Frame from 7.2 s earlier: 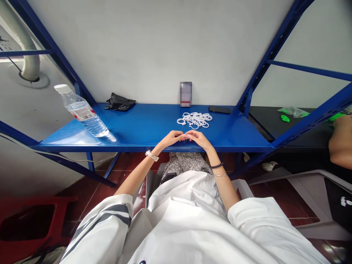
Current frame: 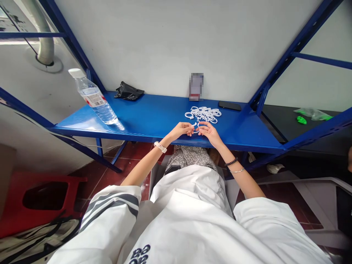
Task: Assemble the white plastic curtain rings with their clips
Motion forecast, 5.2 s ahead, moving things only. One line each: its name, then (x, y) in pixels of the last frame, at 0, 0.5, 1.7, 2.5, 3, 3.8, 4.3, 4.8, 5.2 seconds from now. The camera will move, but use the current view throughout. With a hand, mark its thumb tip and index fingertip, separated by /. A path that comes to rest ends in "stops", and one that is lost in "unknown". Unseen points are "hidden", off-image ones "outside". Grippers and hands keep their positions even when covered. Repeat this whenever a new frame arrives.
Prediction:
left hand: (197, 127)/(195, 132) (196, 126)/(197, 121) (195, 128)/(196, 123) (195, 125)/(196, 124) (196, 127)/(193, 127) (197, 130)/(192, 128) (197, 130)/(192, 129) stops

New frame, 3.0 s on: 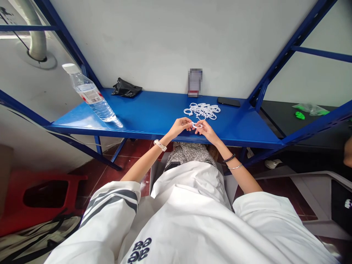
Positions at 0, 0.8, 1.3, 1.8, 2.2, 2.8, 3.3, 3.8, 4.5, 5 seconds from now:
left hand: (195, 123)/(192, 124) (196, 126)/(191, 125) (196, 126)/(191, 126) (197, 126)/(192, 125) (197, 127)/(193, 128) (191, 131)/(189, 132) (195, 125)/(192, 129) stops
right hand: (196, 128)/(196, 126) (195, 126)/(196, 122) (195, 126)/(196, 116) (194, 128)/(198, 119) (194, 129)/(199, 122) (191, 133)/(190, 128) (196, 133)/(195, 126) (196, 128)/(195, 129) (198, 125)/(197, 129) (198, 127)/(199, 130)

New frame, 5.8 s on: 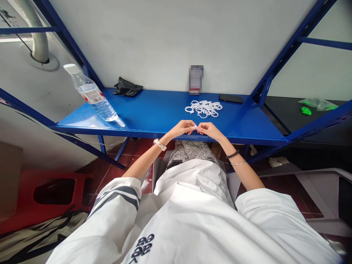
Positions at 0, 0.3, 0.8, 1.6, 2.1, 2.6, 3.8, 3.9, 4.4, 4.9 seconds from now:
white plastic curtain ring: (196, 128) (196, 127) (196, 127) (196, 130) (196, 131) (196, 130) (196, 129) (197, 128) (196, 126) (188, 119)
left hand: (198, 128)/(196, 129) (197, 125)/(197, 126) (196, 124)/(196, 125) (196, 126)/(193, 127) (196, 127)/(191, 128) (196, 125)/(190, 128) (195, 125)/(191, 127) (195, 124)/(192, 126) (198, 126)/(194, 129) (192, 117)/(191, 120)
right hand: (195, 128)/(198, 132) (194, 128)/(197, 131) (196, 127)/(196, 123) (193, 135)/(192, 130) (193, 136)/(192, 131) (193, 135)/(195, 127) (193, 135)/(197, 127) (193, 134)/(197, 126) (193, 130)/(197, 123) (199, 125)/(199, 118)

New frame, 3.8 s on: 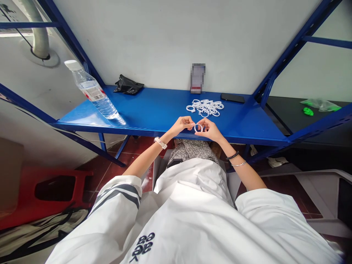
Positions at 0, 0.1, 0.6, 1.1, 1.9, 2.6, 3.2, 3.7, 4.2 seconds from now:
white plastic curtain ring: (198, 128) (199, 127) (198, 125) (189, 117) (174, 111) (175, 114) stops
white plastic curtain ring: (204, 114) (204, 114) (204, 114) (204, 114) (202, 120) (198, 125) (198, 127) stops
left hand: (196, 124)/(192, 126) (196, 123)/(194, 125) (200, 125)/(196, 128) (194, 116)/(192, 119) (177, 114)/(177, 116) (201, 121)/(200, 123) (201, 123)/(198, 124) stops
right hand: (194, 134)/(198, 126) (194, 133)/(199, 125) (194, 129)/(198, 122) (200, 124)/(200, 117) (199, 121)/(199, 124) (199, 124)/(199, 123) (200, 125)/(198, 120) (199, 125)/(200, 124) (200, 125)/(200, 123)

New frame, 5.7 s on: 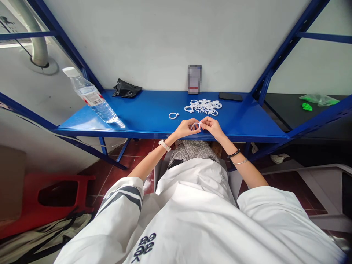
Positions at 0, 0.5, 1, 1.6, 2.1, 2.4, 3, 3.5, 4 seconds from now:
left hand: (203, 131)/(200, 126) (202, 128)/(200, 126) (200, 129)/(198, 129) (200, 124)/(196, 131) (199, 122)/(193, 130) (200, 123)/(195, 126) (201, 126)/(195, 126) (200, 128)/(198, 123) (197, 118)/(196, 123)

